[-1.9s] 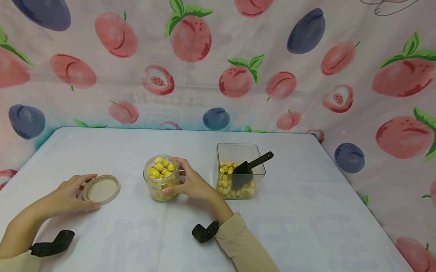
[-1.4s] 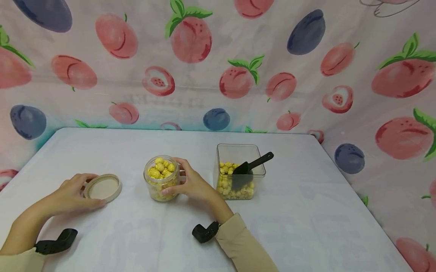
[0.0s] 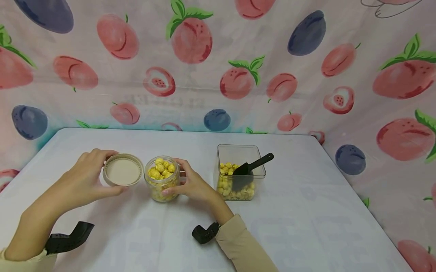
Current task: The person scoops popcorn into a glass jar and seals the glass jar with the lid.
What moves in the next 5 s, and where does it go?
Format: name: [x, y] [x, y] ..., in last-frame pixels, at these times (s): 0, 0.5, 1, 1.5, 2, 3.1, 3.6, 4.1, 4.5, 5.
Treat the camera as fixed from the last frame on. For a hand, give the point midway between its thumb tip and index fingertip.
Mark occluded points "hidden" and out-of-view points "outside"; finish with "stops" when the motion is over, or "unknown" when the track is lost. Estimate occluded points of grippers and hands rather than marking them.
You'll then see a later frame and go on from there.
round beige jar lid: [123, 170] [126, 165] [142, 158] [155, 162] [161, 165] stops
left hand: [124, 173] [130, 168] [147, 158] [162, 159] [172, 163] [173, 165] [173, 165] [172, 168] [170, 167] [163, 166]

